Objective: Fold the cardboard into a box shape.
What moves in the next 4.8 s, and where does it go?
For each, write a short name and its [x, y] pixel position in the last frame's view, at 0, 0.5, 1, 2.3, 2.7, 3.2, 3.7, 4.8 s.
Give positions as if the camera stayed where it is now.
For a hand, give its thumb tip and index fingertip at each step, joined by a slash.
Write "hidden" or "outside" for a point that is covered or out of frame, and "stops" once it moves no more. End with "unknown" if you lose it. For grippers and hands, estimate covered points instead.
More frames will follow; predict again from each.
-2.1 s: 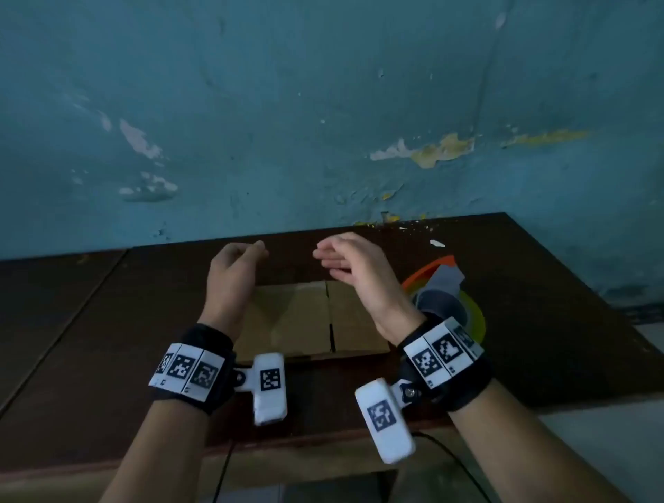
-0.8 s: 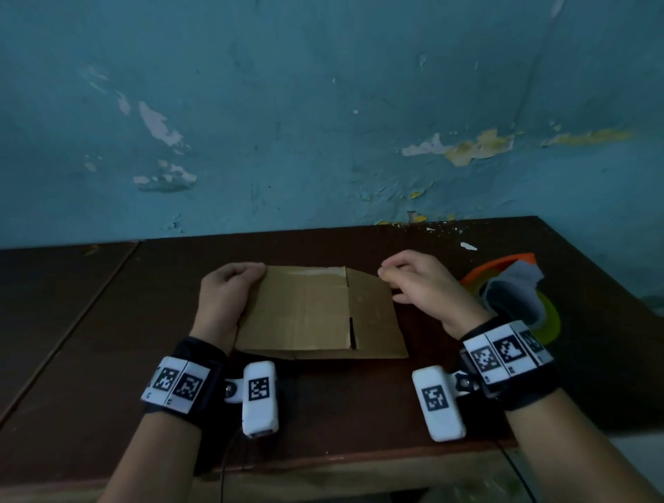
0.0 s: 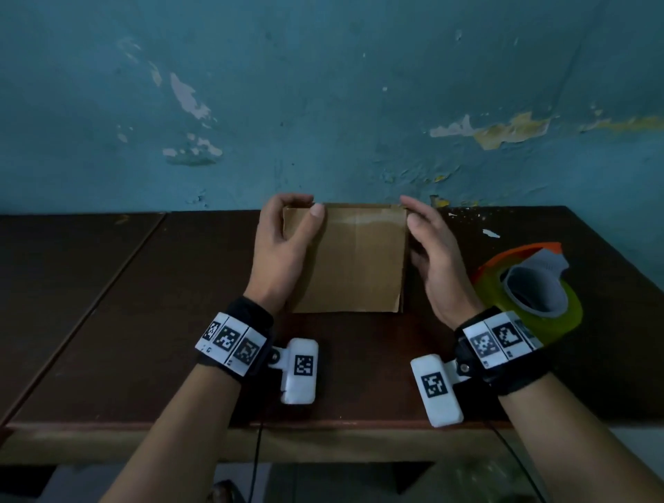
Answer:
brown cardboard box: [349, 259] [355, 271] [360, 269] [357, 267] [356, 266] [357, 266] [356, 267] [360, 275]
left hand: [318, 206]/[311, 203] [310, 220]/[314, 236] [311, 239]/[321, 228] [327, 244]/[304, 179] [322, 247]/[327, 215] [321, 251]/[327, 225] [316, 246]/[327, 225] [329, 238]/[321, 242]
right hand: [409, 216]/[403, 199] [409, 227]/[400, 209] [404, 231]/[383, 223] [383, 249]/[377, 224] [382, 251]/[376, 223] [412, 216]/[379, 222] [387, 241]/[381, 223] [401, 239]/[376, 233]

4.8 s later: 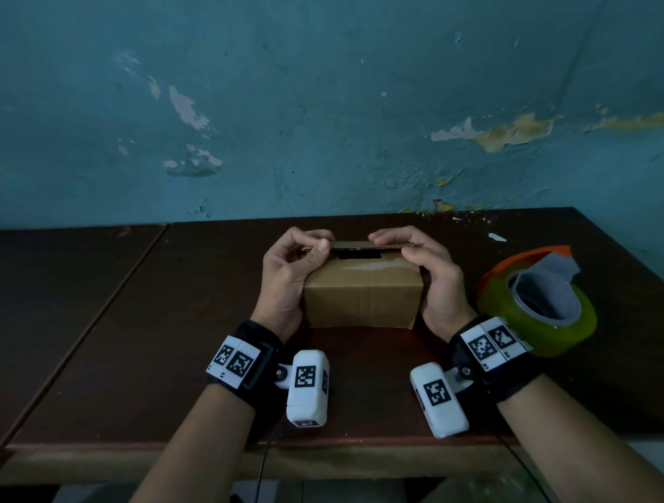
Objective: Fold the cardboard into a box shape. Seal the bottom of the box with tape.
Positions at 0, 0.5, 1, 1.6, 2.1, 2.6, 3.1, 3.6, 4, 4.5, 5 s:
brown cardboard box: [363, 285] [361, 285] [360, 285] [363, 287] [365, 286] [363, 286] [364, 285] [381, 292] [372, 291] stops
orange tape dispenser with yellowish tape roll: [538, 299] [538, 299] [538, 299] [538, 299] [538, 299] [522, 299] [486, 170] [390, 207] [386, 223] stops
left hand: [330, 248]/[323, 253] [333, 253]/[337, 245] [333, 253]/[338, 247] [337, 257]/[337, 247] [335, 255]/[337, 246] [334, 254]/[338, 246] [338, 255]/[339, 247] [353, 261]/[358, 251] [299, 216]/[331, 230] [316, 255]/[320, 256] [316, 251]/[306, 265]
right hand: [405, 248]/[379, 241] [392, 255]/[378, 248] [392, 258]/[381, 253] [433, 217]/[427, 204] [504, 234]/[537, 271] [481, 313]/[513, 291] [538, 141]/[527, 160] [456, 150]/[436, 178] [442, 171]/[423, 191] [440, 173]/[417, 191] [440, 175]/[421, 196]

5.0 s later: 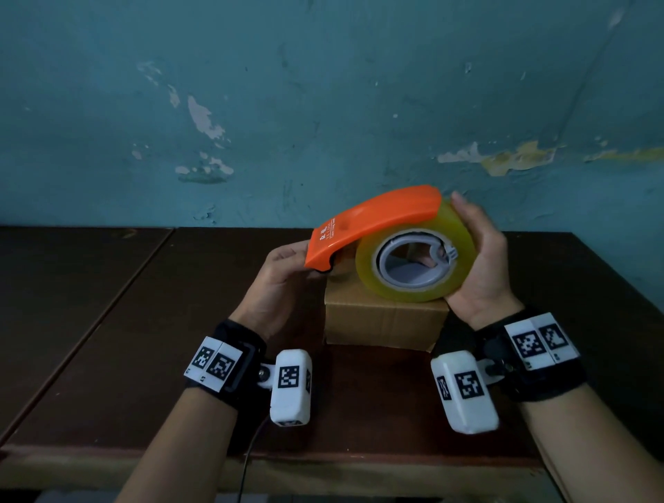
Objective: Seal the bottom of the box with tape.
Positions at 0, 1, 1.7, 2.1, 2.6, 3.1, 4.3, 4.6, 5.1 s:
orange tape dispenser with yellowish tape roll: [403, 243] [390, 244] [384, 243] [386, 242] [385, 242] [385, 242] [383, 244] [377, 244] [372, 244]
left hand: [327, 264]/[316, 278] [311, 261]/[312, 273] [303, 262]/[308, 269] [305, 250]/[314, 255] [306, 268]/[316, 250] [310, 258]/[318, 264] [300, 264]/[304, 253] [290, 268]/[272, 257] [269, 268]/[230, 259]
right hand: [450, 198]/[432, 218] [405, 267]/[402, 221] [405, 266]/[397, 234] [406, 265]/[399, 230] [407, 267]/[399, 233] [406, 267]/[400, 236] [403, 267]/[396, 232] [397, 268]/[390, 234] [396, 266]/[389, 238]

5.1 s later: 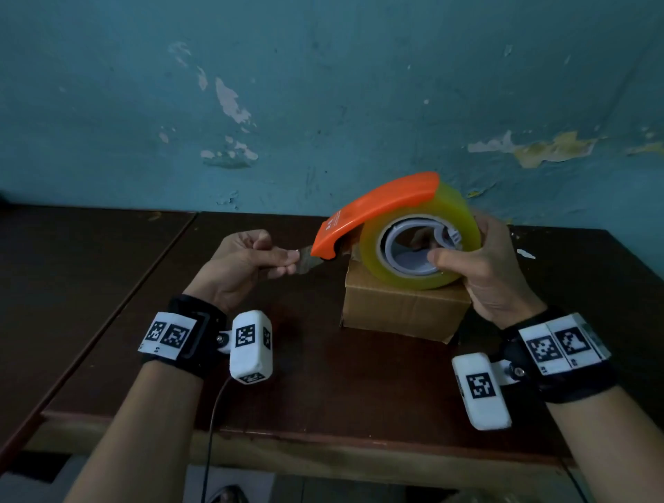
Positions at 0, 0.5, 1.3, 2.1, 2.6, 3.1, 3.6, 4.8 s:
brown cardboard box: [405, 297] [405, 297] [405, 297] [406, 296] [407, 296] [403, 284] [430, 303] [421, 303]
orange tape dispenser with yellowish tape roll: [409, 230] [410, 229] [411, 228] [417, 226] [432, 228] [596, 189] [523, 176] [442, 211]
left hand: [295, 254]/[257, 243] [331, 278]/[301, 257] [340, 292]/[329, 264] [385, 291]/[375, 249] [380, 294]/[368, 244] [376, 285]/[368, 236] [382, 256]/[394, 256] [322, 227]/[372, 266]
right hand: [425, 256]/[421, 226] [427, 255]/[422, 229] [432, 254]/[423, 227] [424, 250]/[428, 215] [448, 252]/[451, 208] [609, 201]/[601, 180] [527, 204]/[529, 171] [451, 234]/[449, 202]

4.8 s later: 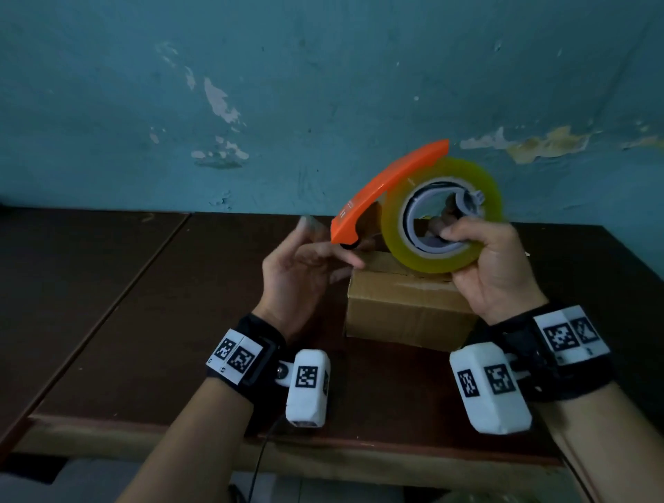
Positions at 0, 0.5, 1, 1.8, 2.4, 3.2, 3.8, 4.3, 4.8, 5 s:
orange tape dispenser with yellowish tape roll: [430, 209] [417, 217] [411, 224] [412, 225] [412, 226] [411, 223] [439, 229] [490, 229] [481, 228] [481, 228]
left hand: [309, 227]/[359, 266] [326, 265]/[333, 276] [331, 277]/[325, 289] [344, 295]/[344, 258] [378, 311]/[380, 261] [396, 293]/[380, 244] [398, 288]/[377, 250] [396, 290]/[375, 255] [390, 279]/[375, 253] [356, 249]/[375, 253]
right hand: [439, 233]/[436, 200] [428, 243]/[428, 217] [424, 250]/[419, 217] [426, 251]/[419, 215] [426, 254]/[424, 220] [426, 249]/[417, 221] [456, 259]/[451, 210] [504, 258]/[499, 208] [497, 249]/[489, 184] [498, 251]/[488, 187]

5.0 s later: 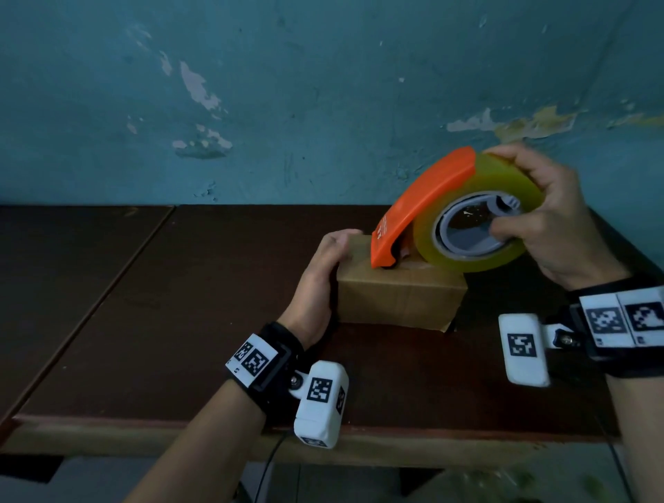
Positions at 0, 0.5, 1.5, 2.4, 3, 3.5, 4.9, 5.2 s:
brown cardboard box: [400, 283] [401, 282] [405, 280] [388, 269] stops
orange tape dispenser with yellowish tape roll: [467, 209] [468, 210] [475, 208] [448, 200] [448, 199] [457, 199] [476, 202] [473, 203]
left hand: [343, 235]/[362, 240] [353, 241]/[367, 236] [364, 243]/[373, 227] [373, 285]/[349, 215] [374, 281]/[352, 231] [370, 283]/[350, 232] [414, 290]/[384, 207] [416, 305]/[379, 204]
right hand: [484, 232]/[473, 168] [481, 231]/[477, 168] [492, 233]/[488, 155] [438, 222]/[443, 202] [447, 219]/[447, 205] [458, 221]/[459, 205] [482, 225]/[487, 206] [478, 228]/[480, 207]

